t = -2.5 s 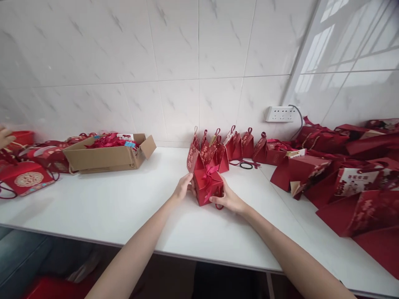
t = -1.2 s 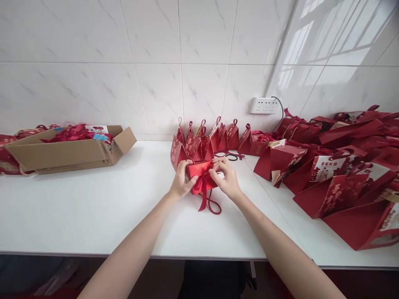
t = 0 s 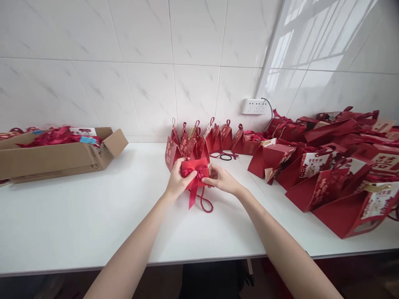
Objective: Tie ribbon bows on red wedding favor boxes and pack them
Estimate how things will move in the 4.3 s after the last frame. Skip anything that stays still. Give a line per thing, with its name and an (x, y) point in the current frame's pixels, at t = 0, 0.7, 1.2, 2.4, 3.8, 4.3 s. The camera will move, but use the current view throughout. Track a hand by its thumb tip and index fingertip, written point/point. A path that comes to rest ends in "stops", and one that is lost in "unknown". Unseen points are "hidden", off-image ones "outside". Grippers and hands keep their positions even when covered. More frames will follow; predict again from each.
left hand: (194, 171)/(188, 160) (196, 171)/(187, 161) (198, 174)/(189, 162) (199, 173)/(192, 164) (189, 166)/(187, 168) (189, 168)/(186, 169)
right hand: (200, 179)/(207, 176) (203, 190)/(213, 188) (205, 172)/(208, 169) (213, 169)/(212, 169) (208, 165)/(213, 177) (208, 164)/(212, 177)

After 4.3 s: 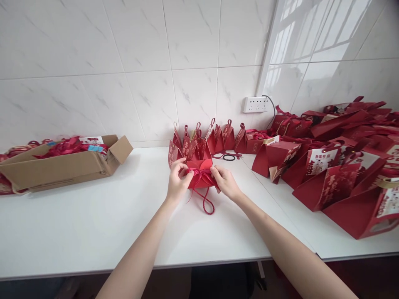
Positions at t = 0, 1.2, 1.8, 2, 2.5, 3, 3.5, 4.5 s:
red favor box with ribbon and cord handle: (199, 175) (200, 175) (201, 175) (200, 175) (196, 176) (196, 179) (198, 174) (204, 186)
left hand: (191, 170)/(189, 172) (191, 169)/(186, 168) (188, 169)/(184, 171) (188, 170)/(185, 171) (191, 168)/(186, 160) (191, 167)/(189, 166) (191, 168)/(187, 160) (178, 169)/(168, 175)
right hand: (210, 165)/(216, 178) (211, 167)/(216, 179) (212, 166)/(215, 177) (207, 170)/(213, 178) (202, 186)/(205, 172) (203, 193)/(205, 160) (202, 188)/(208, 158) (228, 162)/(230, 159)

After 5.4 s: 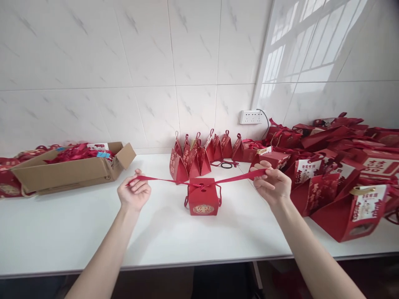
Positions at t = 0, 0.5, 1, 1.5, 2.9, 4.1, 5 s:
red favor box with ribbon and cord handle: (203, 197) (207, 218) (206, 220) (206, 221) (209, 251) (208, 251) (209, 247)
left hand: (138, 179)/(134, 172) (171, 198)/(170, 203) (192, 204)/(183, 211) (192, 207)/(182, 212) (193, 226)/(182, 233) (199, 226)/(203, 232) (209, 219)/(206, 227)
right hand: (264, 173)/(269, 169) (246, 202)/(247, 207) (218, 214)/(226, 215) (224, 215)/(228, 213) (216, 233)/(216, 241) (208, 220)/(201, 226) (209, 215)/(208, 214)

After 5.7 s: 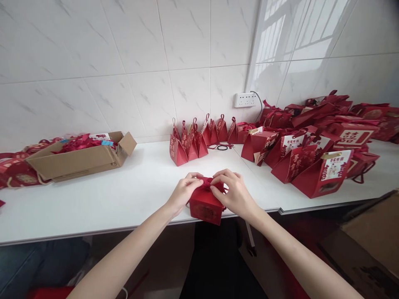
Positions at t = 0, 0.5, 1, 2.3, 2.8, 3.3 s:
left hand: (205, 180)/(207, 188) (202, 181)/(207, 191) (194, 187)/(196, 194) (192, 196)/(190, 201) (191, 196)/(188, 202) (189, 194)/(188, 199)
right hand: (214, 186)/(212, 187) (213, 184)/(212, 190) (221, 191)/(220, 197) (229, 199)/(219, 203) (231, 197)/(224, 205) (229, 199)/(227, 206)

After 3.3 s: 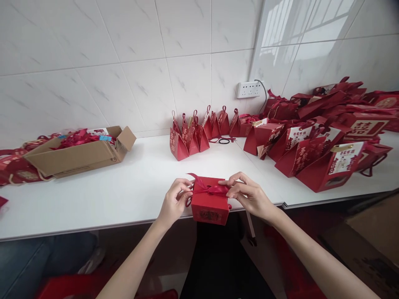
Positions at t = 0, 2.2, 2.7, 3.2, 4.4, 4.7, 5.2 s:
red favor box with ribbon and cord handle: (210, 200) (210, 183) (210, 183) (210, 182) (212, 194) stops
left hand: (190, 190)/(190, 195) (195, 183)/(194, 179) (194, 183)/(194, 180) (185, 173)/(187, 169) (208, 224)/(209, 239) (194, 226)/(195, 233) (197, 189)/(195, 186)

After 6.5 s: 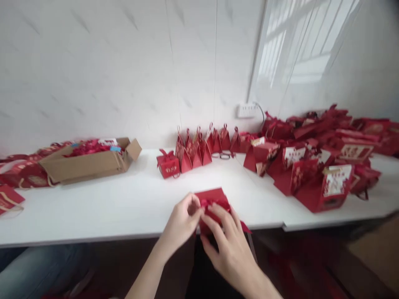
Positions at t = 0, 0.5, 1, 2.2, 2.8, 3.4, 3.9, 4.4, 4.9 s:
red favor box with ribbon and cord handle: (212, 208) (211, 208) (211, 204) (227, 209) (227, 208) (227, 211) stops
left hand: (204, 208)/(200, 210) (203, 199)/(199, 201) unknown

